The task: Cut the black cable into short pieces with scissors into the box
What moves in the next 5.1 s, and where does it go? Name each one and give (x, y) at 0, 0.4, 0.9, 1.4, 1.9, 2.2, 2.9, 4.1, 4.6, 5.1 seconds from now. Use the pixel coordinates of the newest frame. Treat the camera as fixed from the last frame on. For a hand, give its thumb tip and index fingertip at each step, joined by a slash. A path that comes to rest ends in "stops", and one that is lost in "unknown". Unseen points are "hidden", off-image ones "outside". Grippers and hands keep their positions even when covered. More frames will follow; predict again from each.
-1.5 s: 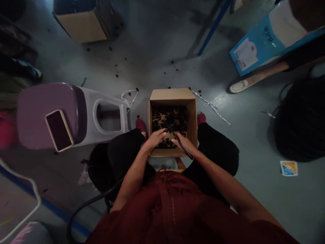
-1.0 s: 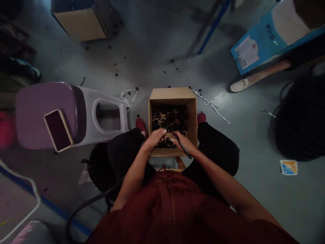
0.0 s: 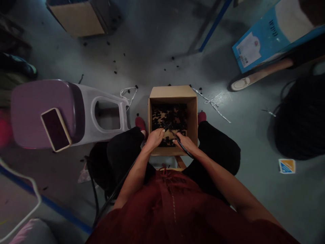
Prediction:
large black scissors: (177, 138) (177, 138) (176, 137) (182, 128) (187, 125) (194, 122) (186, 105) (182, 120) stops
long black cable: (166, 129) (166, 129) (164, 130) (172, 134) (175, 138) (178, 137) (178, 125) (170, 108) stops
left hand: (164, 130)/(165, 135) (164, 131)/(164, 136) (164, 131)/(164, 135) (172, 138)/(173, 139) (175, 149)/(175, 137) (177, 148)/(175, 136) (179, 130)/(179, 130) (169, 112)/(170, 111) stops
right hand: (174, 141)/(175, 139) (175, 141)/(175, 140) (175, 141)/(176, 139) (176, 135)/(177, 129) (181, 134)/(182, 128) (187, 129)/(189, 123) (182, 114)/(184, 110) (178, 126)/(178, 121) (178, 125)/(179, 123) (181, 125)/(180, 123)

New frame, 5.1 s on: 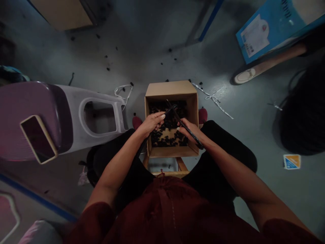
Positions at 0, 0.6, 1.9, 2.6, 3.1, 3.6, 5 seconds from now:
large black scissors: (180, 121) (179, 121) (178, 124) (178, 128) (188, 111) (194, 106) (189, 113)
long black cable: (168, 113) (166, 113) (164, 115) (162, 119) (168, 116) (179, 120) hidden
left hand: (166, 116)/(167, 114) (165, 116)/(167, 117) (162, 119)/(163, 122) (161, 122)/(160, 128) (169, 121)/(170, 121) (180, 125)/(183, 125) unknown
right hand: (179, 128)/(178, 126) (179, 129)/(179, 127) (178, 130)/(178, 128) (178, 132)/(178, 131) (181, 118)/(182, 116) (184, 117)/(186, 110) (184, 119)/(185, 116)

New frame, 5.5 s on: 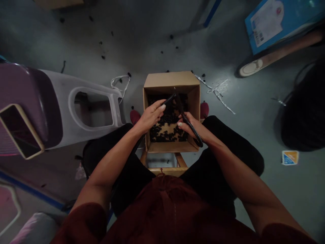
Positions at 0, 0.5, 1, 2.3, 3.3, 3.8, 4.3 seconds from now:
large black scissors: (183, 114) (183, 116) (182, 116) (184, 119) (190, 167) (190, 187) (188, 181)
long black cable: (168, 101) (170, 104) (170, 104) (173, 108) (172, 168) (176, 190) (176, 178)
left hand: (166, 105)/(168, 102) (168, 108)/(170, 103) (168, 109)/(171, 106) (171, 115)/(174, 110) (176, 172)/(176, 169) (175, 199)/(176, 191) (177, 193)/(169, 178)
right hand: (178, 125)/(179, 117) (178, 126)/(178, 119) (180, 124)/(180, 122) (179, 124)/(180, 119) (185, 170)/(183, 161) (186, 192)/(186, 183) (182, 188)/(183, 176)

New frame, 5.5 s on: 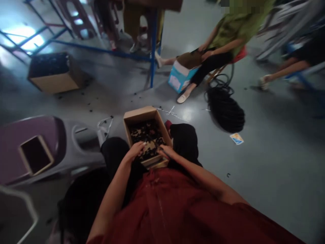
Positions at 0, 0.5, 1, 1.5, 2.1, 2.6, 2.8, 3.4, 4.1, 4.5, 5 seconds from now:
large black scissors: (161, 150) (161, 145) (162, 136) (160, 145) (162, 159) (161, 157) (161, 157) (162, 157) (161, 157) stops
long black cable: (144, 144) (149, 147) (151, 150) (139, 146) (140, 147) (145, 150) stops
left hand: (147, 143)/(147, 147) (150, 151)/(151, 150) (150, 160)/(151, 155) (139, 153)/(142, 152) (139, 153)/(143, 152) (142, 155)/(145, 157) (142, 156)/(146, 157) (144, 158)/(147, 159) (145, 157)/(147, 159) (145, 157)/(146, 159) (145, 155)/(147, 157)
right hand: (159, 152)/(159, 152) (153, 145)/(155, 141) (155, 142)/(157, 137) (155, 146)/(156, 144) (158, 164)/(158, 159) (159, 163)/(158, 159) (159, 163)/(157, 159) (160, 163)/(159, 160) stops

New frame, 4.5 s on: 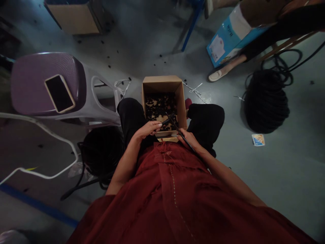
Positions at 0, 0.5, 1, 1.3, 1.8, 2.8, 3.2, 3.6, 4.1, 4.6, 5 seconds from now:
large black scissors: (179, 131) (178, 129) (179, 122) (181, 130) (179, 134) (178, 134) (178, 134) (178, 134) (178, 133) (177, 124) (174, 116)
left hand: (163, 125)/(162, 128) (163, 124)/(164, 126) (163, 124)/(165, 125) (160, 122)/(163, 122) (162, 124)/(164, 122) (163, 128)/(166, 125) (164, 128)/(166, 128) (164, 128)/(167, 128) (164, 128)/(167, 128) (163, 127)/(167, 125) (164, 131)/(163, 118)
right hand: (178, 136)/(177, 135) (177, 134)/(177, 134) (174, 126)/(175, 125) (177, 135)/(177, 133) (175, 140)/(175, 134) (175, 138)/(176, 134) (178, 139)/(176, 136) (178, 139)/(177, 137) (177, 138)/(177, 136) (172, 129)/(173, 126) (167, 124)/(169, 118)

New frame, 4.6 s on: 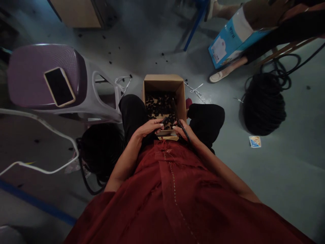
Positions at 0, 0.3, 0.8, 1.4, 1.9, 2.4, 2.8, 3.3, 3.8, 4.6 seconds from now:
large black scissors: (179, 123) (176, 114) (184, 108) (188, 108) (190, 105) (188, 118) (184, 133) (184, 131) stops
long black cable: (164, 120) (165, 123) (166, 119) (172, 117) (175, 114) (169, 113) (164, 112) (168, 113) (170, 114) (171, 117)
left hand: (164, 125)/(168, 123) (165, 128)/(164, 116) (157, 128)/(160, 119) (167, 124)/(169, 118) (173, 120)/(174, 121) unknown
right hand: (173, 127)/(175, 124) (168, 121)/(170, 116) (175, 114)/(178, 108) (180, 109)/(182, 106) (183, 106)/(183, 104) (184, 121)/(183, 119) (181, 137)/(180, 131) stops

